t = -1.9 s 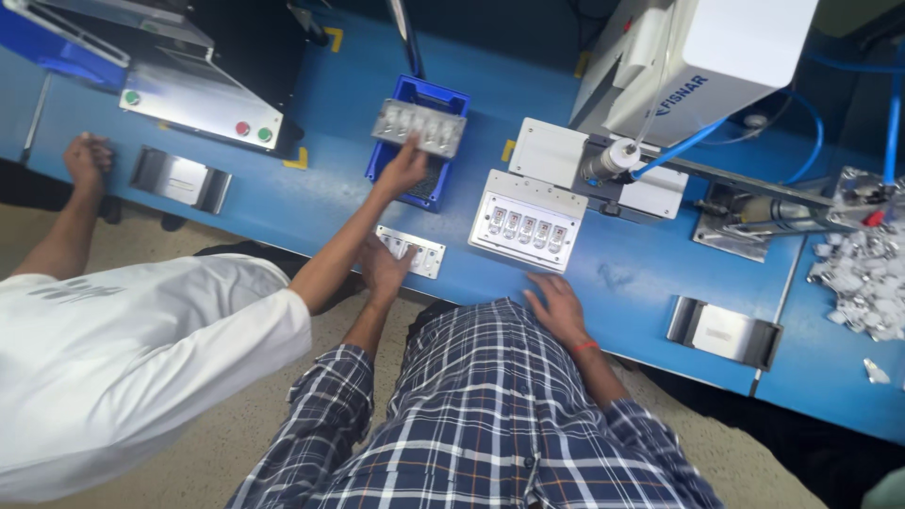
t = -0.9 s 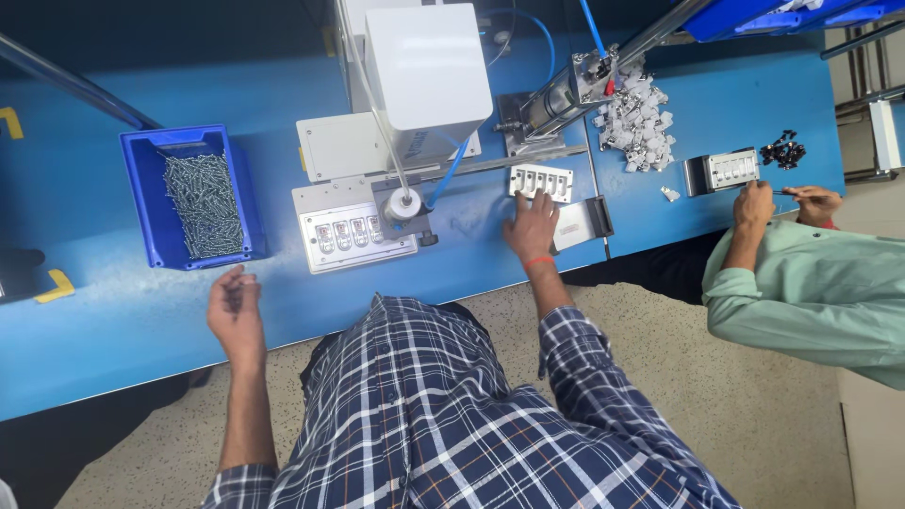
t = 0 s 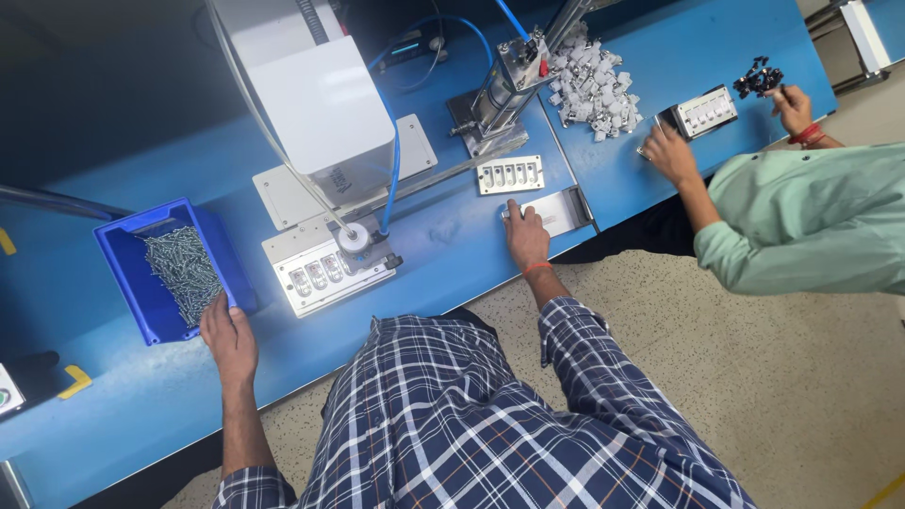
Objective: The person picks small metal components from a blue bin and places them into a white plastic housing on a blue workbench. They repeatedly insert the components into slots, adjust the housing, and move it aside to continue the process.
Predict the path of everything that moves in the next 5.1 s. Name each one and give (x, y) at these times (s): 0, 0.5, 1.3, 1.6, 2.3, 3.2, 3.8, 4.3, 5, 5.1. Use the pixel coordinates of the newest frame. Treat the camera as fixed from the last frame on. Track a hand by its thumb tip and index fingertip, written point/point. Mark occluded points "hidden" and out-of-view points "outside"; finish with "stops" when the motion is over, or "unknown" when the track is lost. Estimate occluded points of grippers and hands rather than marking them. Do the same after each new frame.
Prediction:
white five-slot housing plate: (509, 175) (509, 175) (542, 162) stops
handful of small metal springs: hidden hidden hidden hidden (221, 262) (204, 274) (207, 268) (297, 288) (366, 293) (345, 288)
left hand: (235, 306)/(222, 288) (234, 304)/(224, 289) (249, 290)/(229, 278) (229, 273)/(214, 263) (221, 249)/(202, 237) (191, 253)/(198, 245) (204, 257)/(197, 254) (304, 289)/(296, 277) (375, 300)/(368, 284) (355, 293)/(351, 276)
right hand: (502, 217)/(510, 196) (496, 204)/(515, 182) (433, 258)/(444, 224) (428, 269)/(442, 217) (427, 272)/(443, 225) (425, 272)/(441, 225) (426, 274)/(440, 228) (431, 292)/(424, 280) (395, 283)/(391, 280) (398, 270)/(395, 270)

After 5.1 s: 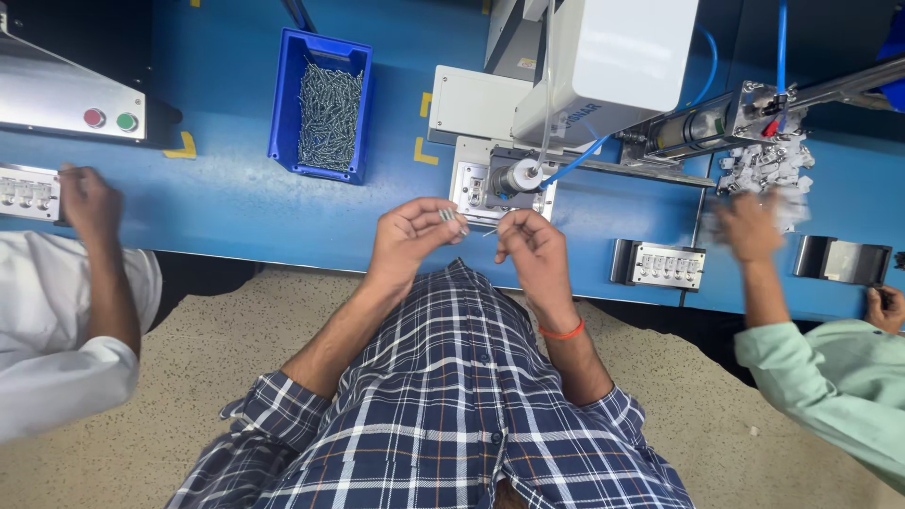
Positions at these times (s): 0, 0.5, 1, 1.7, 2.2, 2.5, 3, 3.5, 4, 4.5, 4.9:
handful of small metal springs: (448, 215) (387, 218) (386, 234) (414, 223) (408, 218) (405, 224) (406, 228) (407, 227) (401, 226) (389, 240) (401, 233)
left hand: (456, 225)/(459, 207) (389, 217)/(390, 203) (380, 233)/(385, 222) (418, 233)/(416, 214) (411, 230)/(409, 205) (407, 232)/(408, 214) (404, 237)/(406, 218) (409, 235)/(410, 221) (402, 232)/(411, 223) (386, 241)/(392, 236) (398, 232)/(407, 227)
right hand: (502, 229)/(498, 227) (439, 260)/(437, 256) (396, 243)/(391, 225) (440, 219)/(434, 220) (447, 209)/(441, 210) (451, 208)/(445, 209) (447, 217)/(440, 218) (436, 220)/(428, 221) (427, 225)/(423, 215) (409, 206)/(406, 193) (409, 236)/(403, 224)

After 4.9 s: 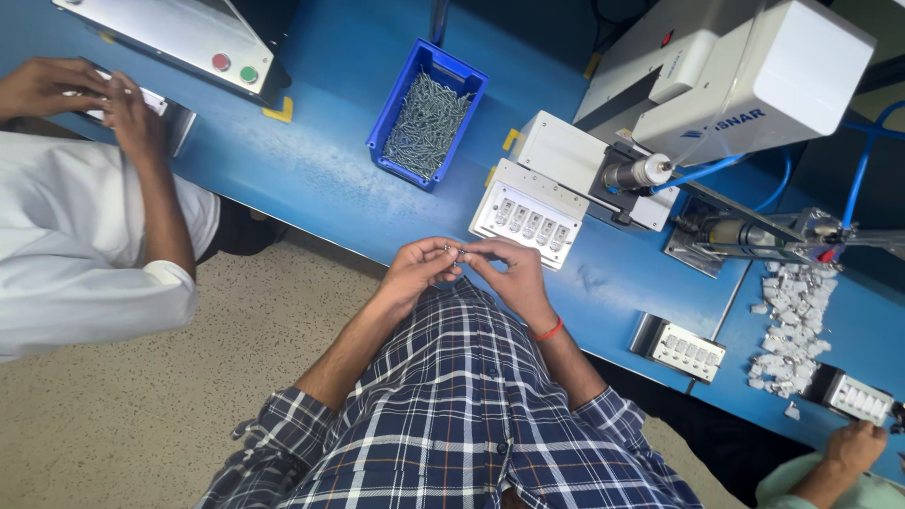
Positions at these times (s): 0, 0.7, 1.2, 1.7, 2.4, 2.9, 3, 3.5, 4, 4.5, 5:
handful of small metal springs: (454, 253) (479, 255) (483, 256) (488, 260) (495, 252) (496, 249) (495, 245) (493, 237) (491, 236) (496, 248) (482, 233)
left hand: (453, 252)/(460, 249) (481, 261)/(487, 254) (485, 266)/(492, 253) (496, 271)/(502, 265) (500, 258)/(511, 258) (499, 254)/(504, 249) (502, 255)/(504, 247) (491, 240)/(496, 237) (490, 236)/(504, 241) (495, 241)/(507, 243) (478, 231)/(494, 231)
right hand: (467, 259)/(466, 246) (565, 247)/(569, 240) (558, 242)/(566, 236) (508, 269)/(505, 252) (554, 243)/(561, 237) (540, 241)/(551, 229) (530, 251)/(538, 234) (542, 239)/(547, 229) (532, 231)/(540, 225) (508, 253)/(512, 243) (525, 226)/(528, 220)

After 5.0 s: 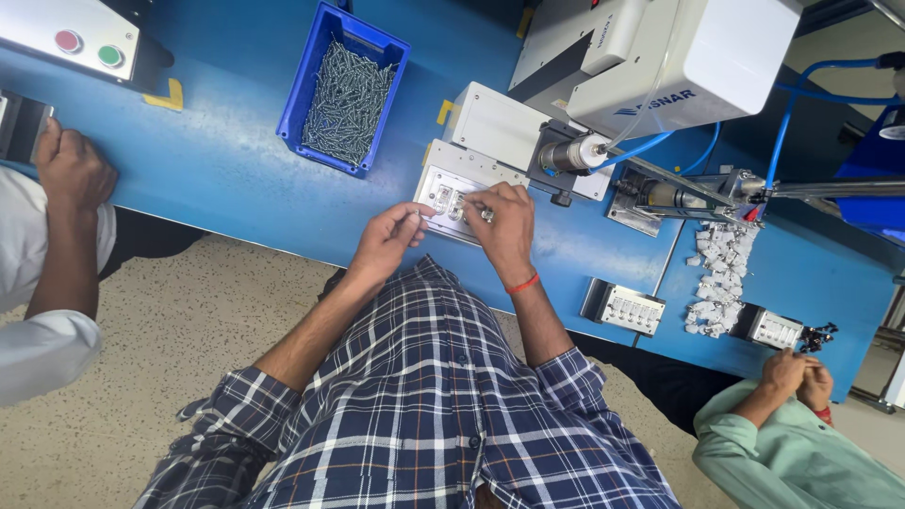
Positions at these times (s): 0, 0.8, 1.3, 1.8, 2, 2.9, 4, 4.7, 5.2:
white five-slot housing plate: (471, 205) (471, 205) (471, 205) (468, 201) (455, 200) (327, 72) outside stops
white five-slot housing plate: (632, 311) (632, 311) (632, 311) (632, 311) (632, 311) (632, 311) (449, 202) stops
left hand: (417, 217)/(434, 215) (435, 223)/(436, 195) (413, 214)/(422, 203) (423, 226)/(419, 212) (432, 228)/(430, 211) (325, 70)/(331, 68) (398, 241)/(394, 205) (418, 261)/(417, 209) (421, 262)/(411, 210)
right hand: (466, 207)/(468, 200) (459, 211)/(461, 202) (449, 196)/(455, 190) (464, 234)/(474, 178) (447, 233)/(465, 174) (522, 289)/(548, 259) (437, 228)/(446, 167) (439, 230)/(451, 180) (436, 229)/(450, 179)

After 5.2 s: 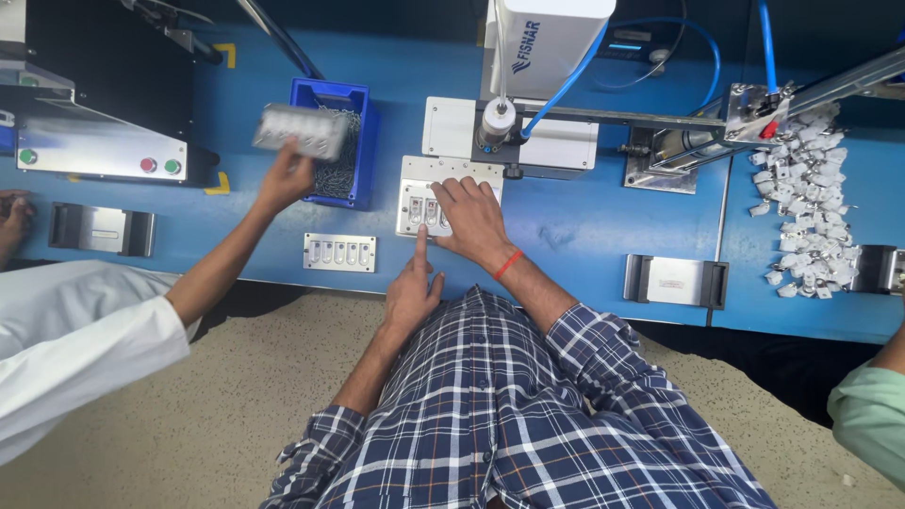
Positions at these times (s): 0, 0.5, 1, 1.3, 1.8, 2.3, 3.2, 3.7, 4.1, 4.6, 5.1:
white five-slot housing plate: (339, 253) (339, 253) (339, 253) (339, 253) (342, 253) (476, 260) (682, 209) stops
left hand: (440, 276)/(415, 228) (436, 273)/(415, 223) (413, 290)/(366, 257) (349, 269)/(308, 252) (350, 248)/(299, 237) (407, 270)/(406, 256) (345, 167)/(332, 133) (314, 144)/(315, 134) (294, 141)/(309, 128) (275, 129)/(303, 119) (314, 144)/(314, 150)
right hand: (438, 240)/(437, 187) (463, 245)/(467, 185) (587, 84)/(600, 50) (570, 40)/(565, 20) (496, 263)/(493, 255) (487, 272)/(476, 248) (492, 289)/(536, 237) (483, 287)/(528, 233) (477, 285)/(523, 231) stops

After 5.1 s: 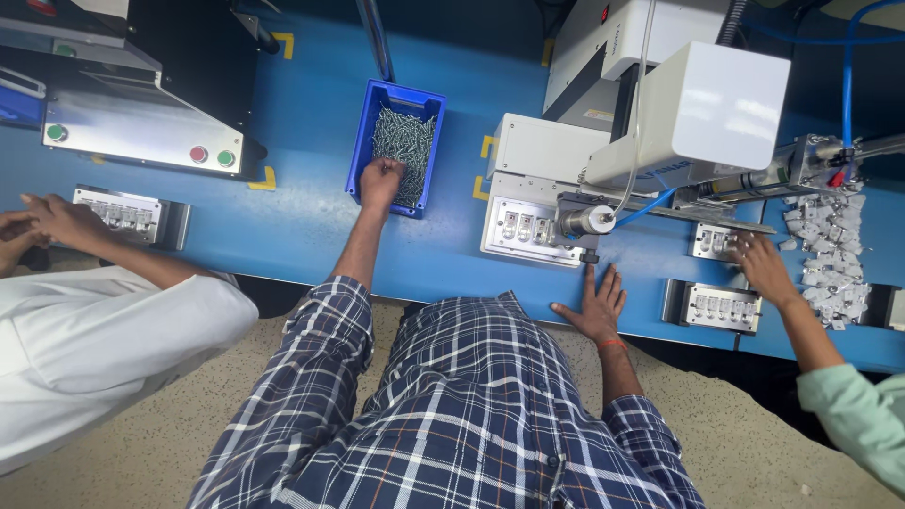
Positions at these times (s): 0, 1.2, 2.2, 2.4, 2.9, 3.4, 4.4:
handful of small metal springs: (386, 168) (406, 183) (444, 221) (517, 285) (544, 296) (534, 291) (551, 289)
left hand: (408, 155)/(405, 161) (420, 187)/(420, 179) (450, 223)/(452, 217) (520, 288)/(523, 287) (553, 299)/(562, 296) (537, 291)/(550, 286) (550, 287)/(564, 283)
right hand: (544, 305)/(589, 254) (545, 307)/(590, 258) (561, 316)/(567, 304) (563, 313)/(562, 294) (602, 295)/(603, 288) (619, 245)/(621, 238) (573, 306)/(576, 289)

